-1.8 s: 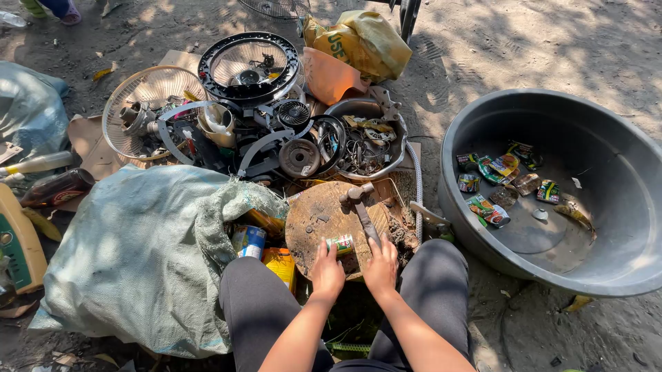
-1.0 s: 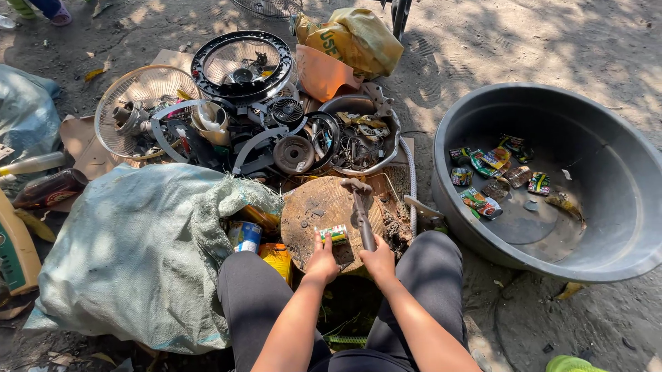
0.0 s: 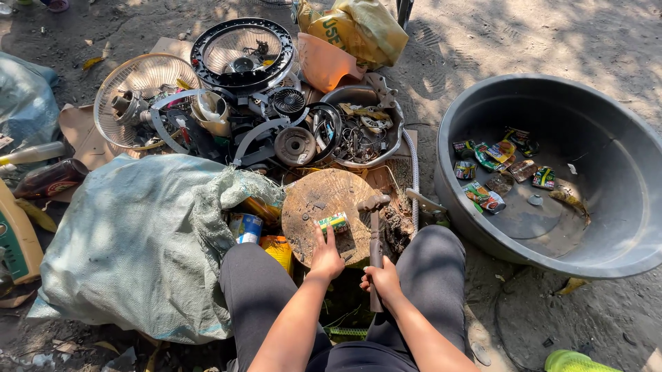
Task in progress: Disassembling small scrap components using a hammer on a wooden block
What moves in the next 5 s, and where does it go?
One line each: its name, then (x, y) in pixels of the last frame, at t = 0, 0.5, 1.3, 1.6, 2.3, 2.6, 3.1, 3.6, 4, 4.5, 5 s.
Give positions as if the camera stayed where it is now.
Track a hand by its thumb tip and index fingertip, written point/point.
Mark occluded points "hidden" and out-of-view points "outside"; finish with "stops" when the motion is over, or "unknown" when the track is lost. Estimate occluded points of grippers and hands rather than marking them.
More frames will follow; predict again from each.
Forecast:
rusty ball-peen hammer: (375, 246) (371, 241) (365, 249) (365, 248) (362, 249) (362, 249) (369, 234) (362, 252) (367, 245) (362, 253) (360, 253)
left hand: (335, 260)/(326, 226) (331, 263)/(330, 227) (325, 261)/(333, 226) (325, 264)/(331, 227) (322, 260)/(327, 227) (321, 260)/(326, 225) (329, 261)/(328, 226) (321, 265)/(328, 227) (320, 267)/(327, 227) (319, 267)/(328, 229) (328, 263)/(328, 228)

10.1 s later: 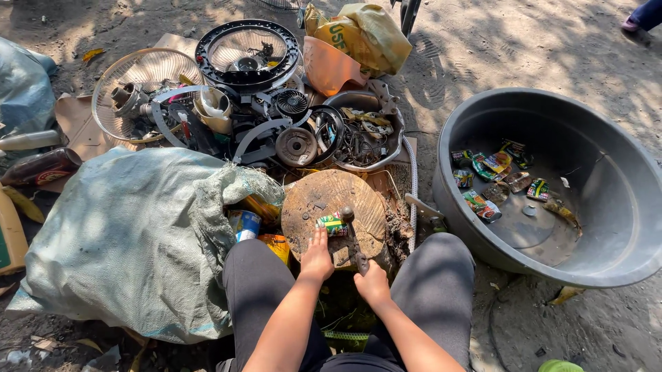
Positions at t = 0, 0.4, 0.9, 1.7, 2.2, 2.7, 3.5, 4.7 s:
rusty ball-peen hammer: (358, 253) (362, 246) (358, 252) (365, 236) (356, 255) stops
right hand: (360, 276)/(363, 273) (364, 275)/(364, 273) (359, 276)/(361, 273) (363, 262)/(365, 258) (359, 279)/(360, 276) (364, 281)/(363, 277) (362, 289)/(364, 291) (364, 284)/(366, 286)

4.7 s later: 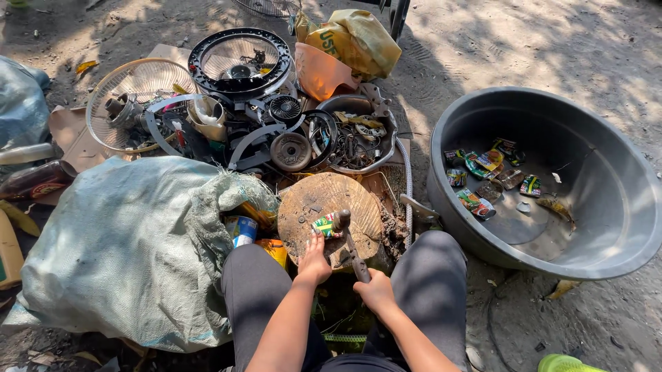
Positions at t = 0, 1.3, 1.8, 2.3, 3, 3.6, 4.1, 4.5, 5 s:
rusty ball-peen hammer: (355, 257) (356, 243) (358, 252) (356, 262) (354, 262) (361, 264) (366, 257) (360, 253) (364, 238)
small green can with yellow stripe: (328, 226) (329, 227) (328, 227) (327, 228) (327, 227) (339, 235) stops
left hand: (316, 269)/(319, 233) (320, 269)/(320, 232) (321, 267)/(321, 233) (317, 268)/(322, 234) (321, 237)/(321, 238) (326, 240)/(329, 244) stops
right hand: (360, 286)/(362, 288) (357, 267)/(358, 267) (360, 284)/(360, 280) (361, 289)/(362, 290) (360, 289)/(360, 291) (364, 293)/(365, 293) (367, 285)/(370, 287) (364, 280)/(364, 279) (365, 261)/(371, 257)

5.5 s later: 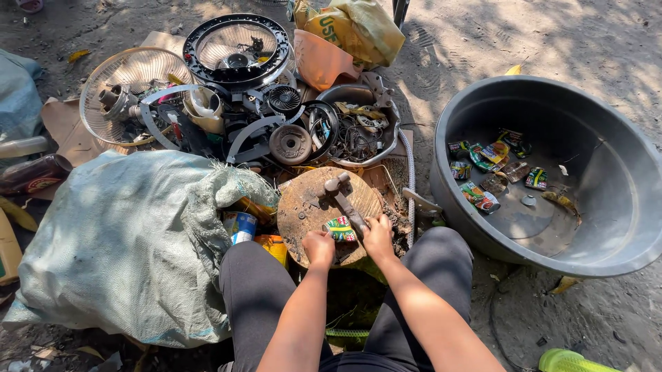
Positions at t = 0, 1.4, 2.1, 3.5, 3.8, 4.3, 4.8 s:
rusty ball-peen hammer: (351, 212) (356, 250) (353, 251) (368, 247) (362, 242) (366, 253) (360, 254)
small green can with yellow stripe: (340, 229) (335, 243) (332, 241) (331, 239) (330, 232) stops
round wooden block: (330, 216) (333, 235) (330, 229) stops
left hand: (330, 236)/(330, 237) (320, 243)/(320, 240) (321, 245)/(322, 250) (323, 244)/(320, 245) stops
right hand: (363, 226)/(365, 221) (388, 271)/(400, 260) (346, 285)/(365, 255) (370, 279)/(369, 278) (359, 264)/(364, 266) (362, 275)/(367, 273) (359, 275)/(362, 276)

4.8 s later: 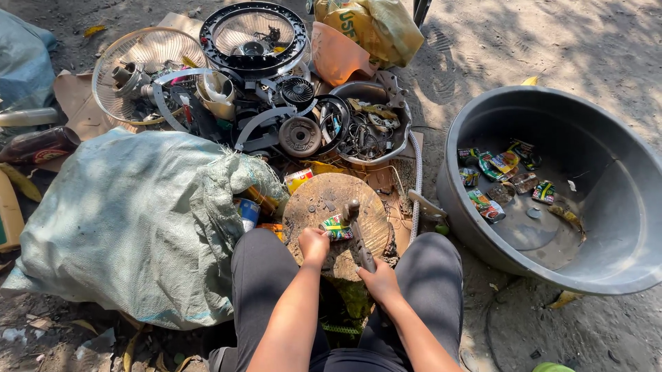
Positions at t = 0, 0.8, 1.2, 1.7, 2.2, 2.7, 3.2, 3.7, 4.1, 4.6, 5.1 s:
small green can with yellow stripe: (337, 228) (336, 229) (336, 227) (339, 226) (338, 213) (340, 215) stops
left hand: (327, 235)/(326, 238) (327, 235)/(325, 234) (325, 236)/(326, 235) (330, 228)/(328, 230) (328, 217)/(328, 221) (331, 223)/(330, 224) (332, 223)/(330, 225) (331, 223)/(330, 225) (331, 222)/(328, 224) (327, 221)/(330, 228) (328, 223)/(330, 232)
right hand: (362, 271)/(364, 272) (358, 269)/(364, 270) (364, 280)/(367, 280) (366, 281)/(368, 282) (367, 268)/(371, 266) (366, 269)/(371, 265) (367, 269)/(375, 259) (364, 267)/(373, 259) (362, 268)/(371, 262) (363, 272)/(369, 264) (363, 268)/(369, 272)

